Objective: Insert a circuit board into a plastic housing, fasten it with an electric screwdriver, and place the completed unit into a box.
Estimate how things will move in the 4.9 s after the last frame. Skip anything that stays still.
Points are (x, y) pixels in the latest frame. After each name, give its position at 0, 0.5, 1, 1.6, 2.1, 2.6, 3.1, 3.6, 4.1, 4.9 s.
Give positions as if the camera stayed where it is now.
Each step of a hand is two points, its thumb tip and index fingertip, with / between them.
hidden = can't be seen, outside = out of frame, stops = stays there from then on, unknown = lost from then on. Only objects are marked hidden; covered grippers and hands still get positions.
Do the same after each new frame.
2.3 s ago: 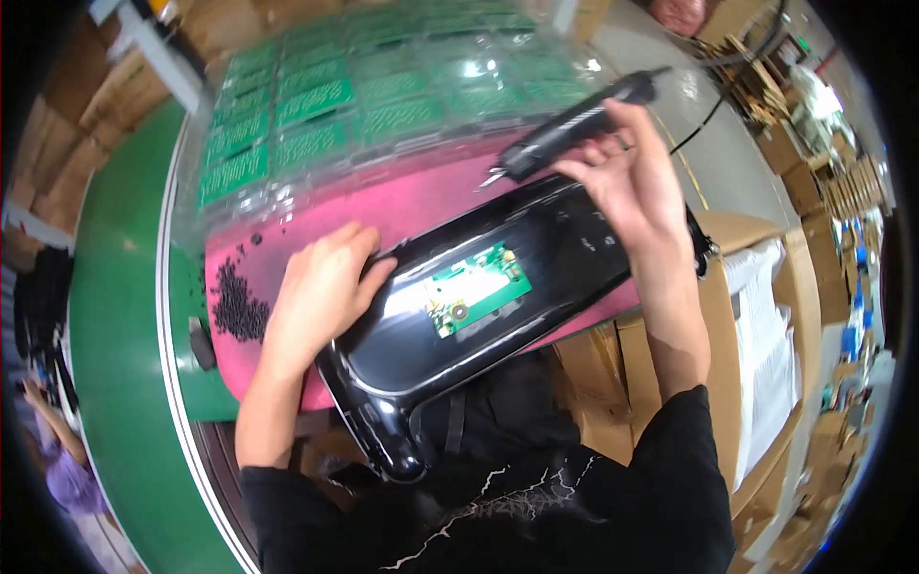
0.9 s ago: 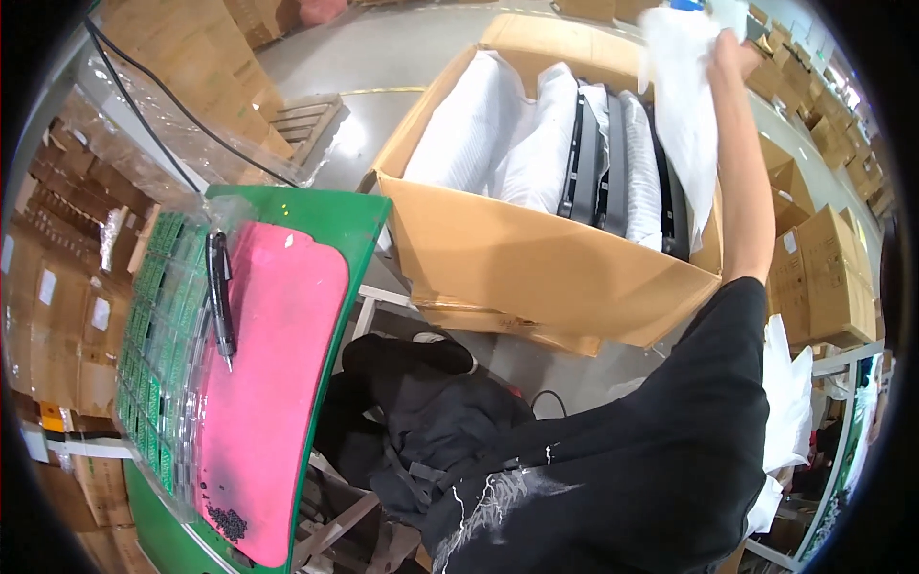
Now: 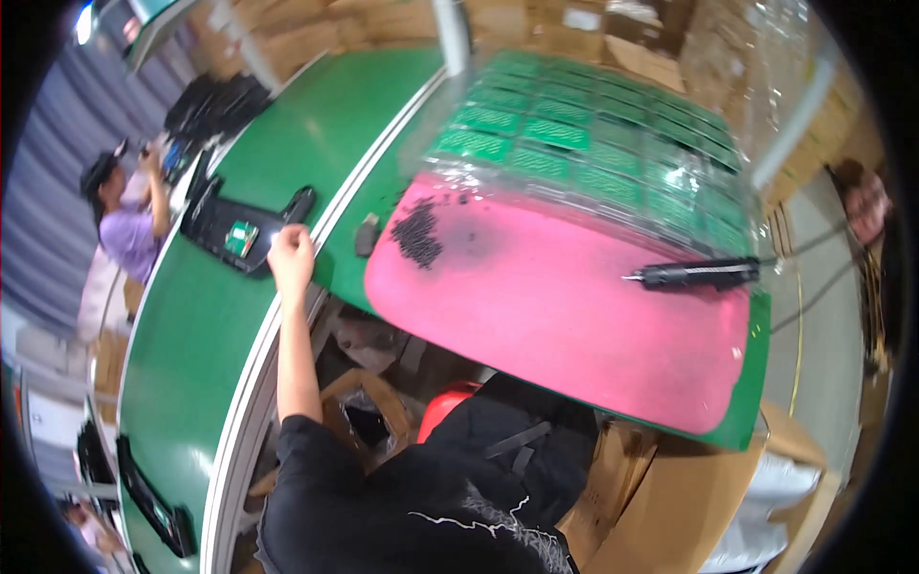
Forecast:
black plastic housing: outside hidden (835, 458) (596, 352) (566, 304) stops
green circuit board: hidden hidden hidden (605, 169) (569, 104) (600, 256) (557, 359) (563, 316) (556, 312) (573, 300)
left hand: (301, 233)/(300, 230) (406, 167)/(413, 163) (596, 234)/(609, 223) (558, 281)/(566, 266) (564, 240)/(574, 216) (544, 248)/(572, 200) (507, 326)/(545, 288) (517, 305)/(543, 265) (509, 298)/(534, 259) (460, 191)/(465, 179)

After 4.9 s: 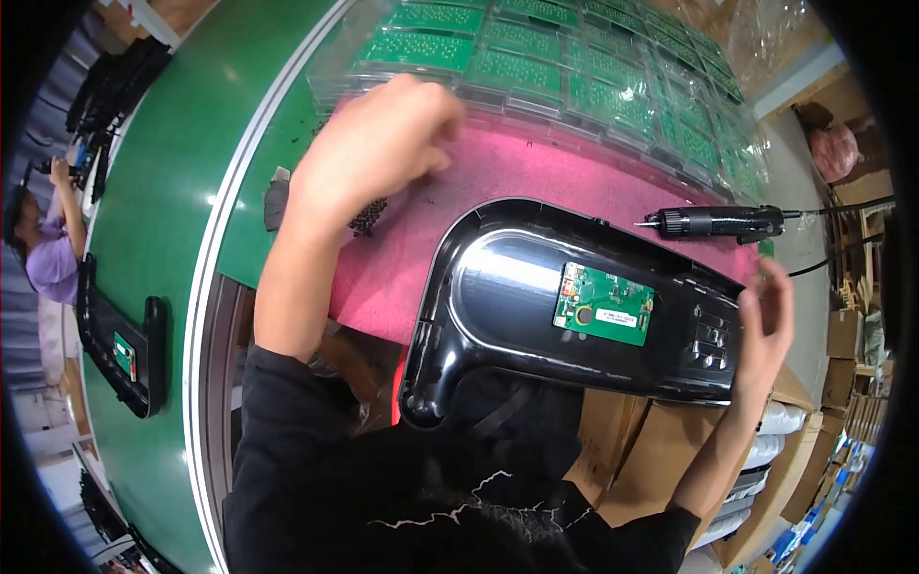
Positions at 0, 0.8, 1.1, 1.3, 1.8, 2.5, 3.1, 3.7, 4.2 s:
black electric screwdriver: (718, 222) (736, 203) (737, 194) (772, 239) (748, 331) (753, 321) (761, 301) (758, 281) (734, 320)
left hand: (438, 154)/(444, 131) (456, 112)/(453, 112) (459, 117)/(455, 108) (522, 135)/(532, 122) (600, 273)/(607, 256) (603, 257)/(606, 249) (601, 275)/(615, 268) (590, 275)/(588, 260) (604, 268)/(603, 250)
right hand: (745, 293)/(759, 259) (795, 180)/(794, 157) (776, 166)/(757, 143) (844, 246)/(821, 200) (835, 421)/(833, 328) (833, 385)/(813, 296) (814, 312)/(778, 256) (801, 280)/(765, 232) (813, 430)/(824, 322)

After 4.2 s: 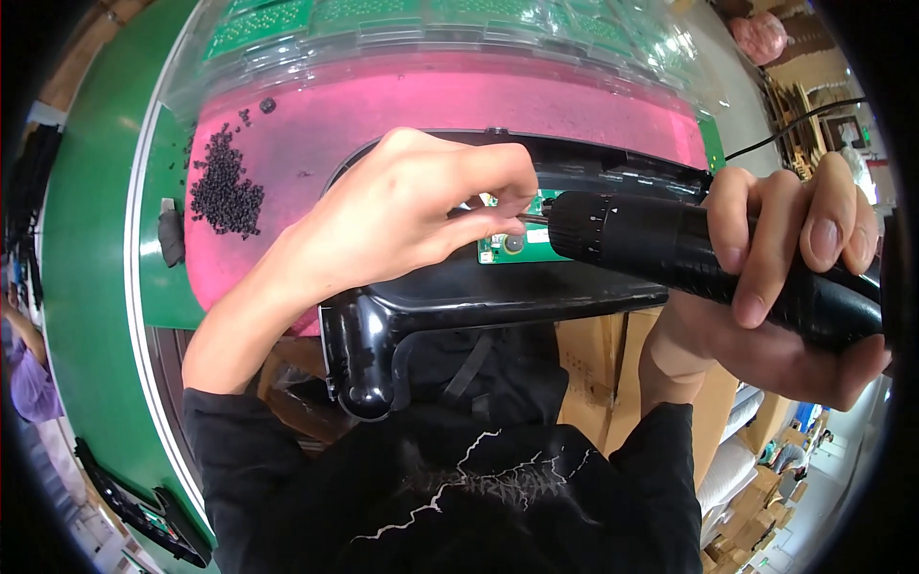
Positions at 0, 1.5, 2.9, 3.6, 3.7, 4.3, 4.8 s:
black electric screwdriver: (711, 255) (698, 192) (692, 269) (701, 248) (706, 245) (702, 188) (688, 132)
left hand: (507, 223)/(495, 203) (476, 195)/(496, 151) (494, 133)/(467, 147) (504, 206)/(500, 185) (500, 210)/(493, 181) (485, 170)/(479, 165) (484, 180)/(471, 163)
right hand: (844, 421)/(855, 263) (846, 201)/(732, 103) (808, 352)/(695, 194) (874, 357)/(817, 200) unknown

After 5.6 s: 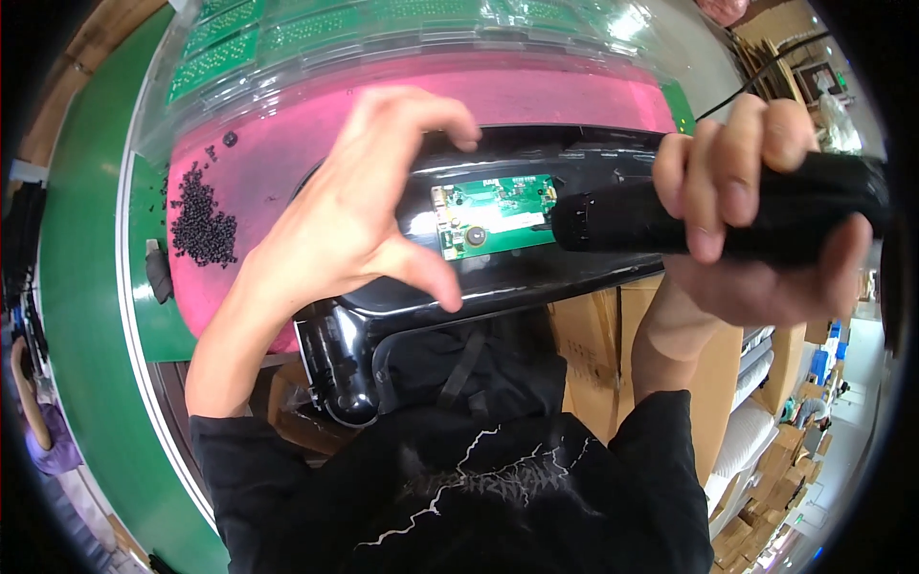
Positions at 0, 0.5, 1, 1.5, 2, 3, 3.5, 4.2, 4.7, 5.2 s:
black electric screwdriver: (718, 211) (716, 192) (714, 181) (712, 151) (601, 60) stops
black plastic housing: (497, 224) (497, 224) (497, 224) (496, 224) (498, 243) hidden hidden (48, 328) stops
black plastic housing: hidden hidden hidden hidden hidden (704, 317) (704, 321) (834, 289) (487, 204) (497, 193)
green circuit board: (495, 217) (495, 217) (495, 217) (495, 217) (499, 242) hidden hidden (53, 334) stops
left hand: (452, 324)/(464, 129) (379, 142)/(363, 111) (395, 136)/(397, 106) (408, 164)/(413, 118) (405, 187)/(385, 174) (49, 346)/(37, 298) (49, 271)/(45, 267) (90, 90)/(101, 53) (416, 147)/(411, 116) (404, 117)/(384, 109)
right hand: (863, 262)/(783, 143) (806, 196)/(712, 128) (773, 198)/(668, 127) (788, 231)/(687, 134) (716, 92)/(692, 76) (722, 314)/(746, 317) (729, 315)/(746, 318) unknown

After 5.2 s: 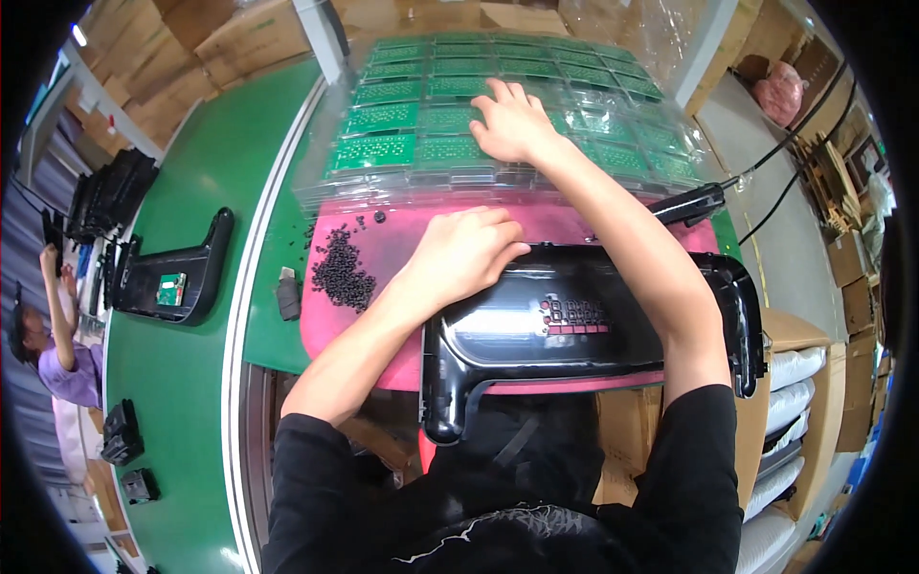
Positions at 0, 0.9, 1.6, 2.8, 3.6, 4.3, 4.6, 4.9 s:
black electric screwdriver: (675, 211) (675, 211) (675, 211) (675, 211) (675, 211) (610, 156) (602, 156) (564, 184)
black plastic housing: (577, 316) (546, 320) stops
green circuit board: (517, 115) (595, 232) (580, 373) (556, 301) (544, 295) (503, 256) stops
left hand: (521, 251)/(507, 240) (515, 246)/(545, 185) (508, 384)/(553, 323) (500, 334)/(513, 273) (495, 330)/(511, 262) (496, 313)/(505, 235) (484, 234)/(503, 237) (481, 255)/(502, 283)
right hand: (477, 122)/(479, 99) (635, 213)/(635, 199) (622, 389)/(629, 363) unknown

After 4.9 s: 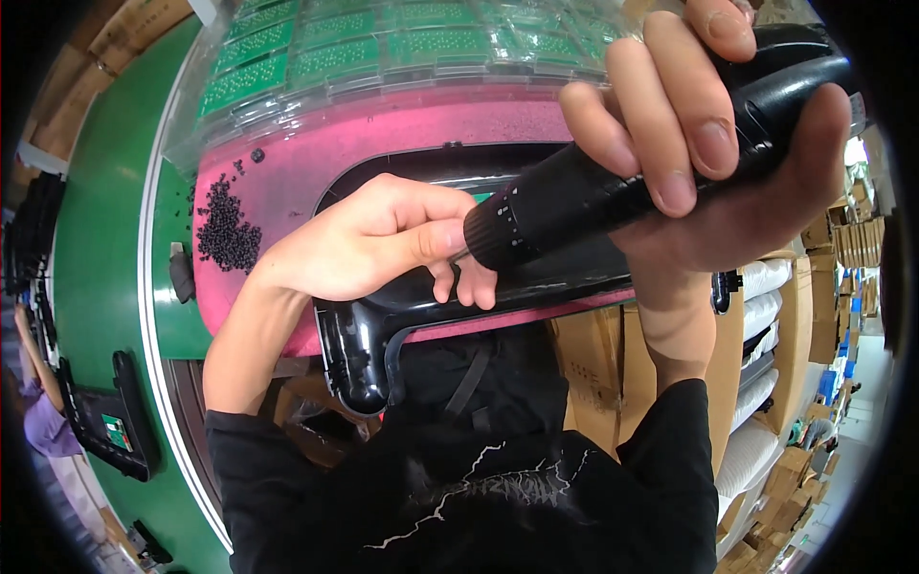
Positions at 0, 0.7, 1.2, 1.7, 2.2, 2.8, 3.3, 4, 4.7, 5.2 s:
black electric screwdriver: (661, 151) (671, 174) (668, 143) (659, 106) (671, 115) (686, 139) (645, 130) (632, 132) (589, 97) (560, 71)
left hand: (477, 226)/(504, 254) (468, 223)/(460, 206) (443, 202)/(433, 185) (442, 226)/(427, 204) (462, 219)/(441, 201) (465, 212)/(458, 191) (454, 197)/(461, 176) (448, 188)/(448, 153) (394, 140)/(396, 137) (387, 163)/(391, 150)

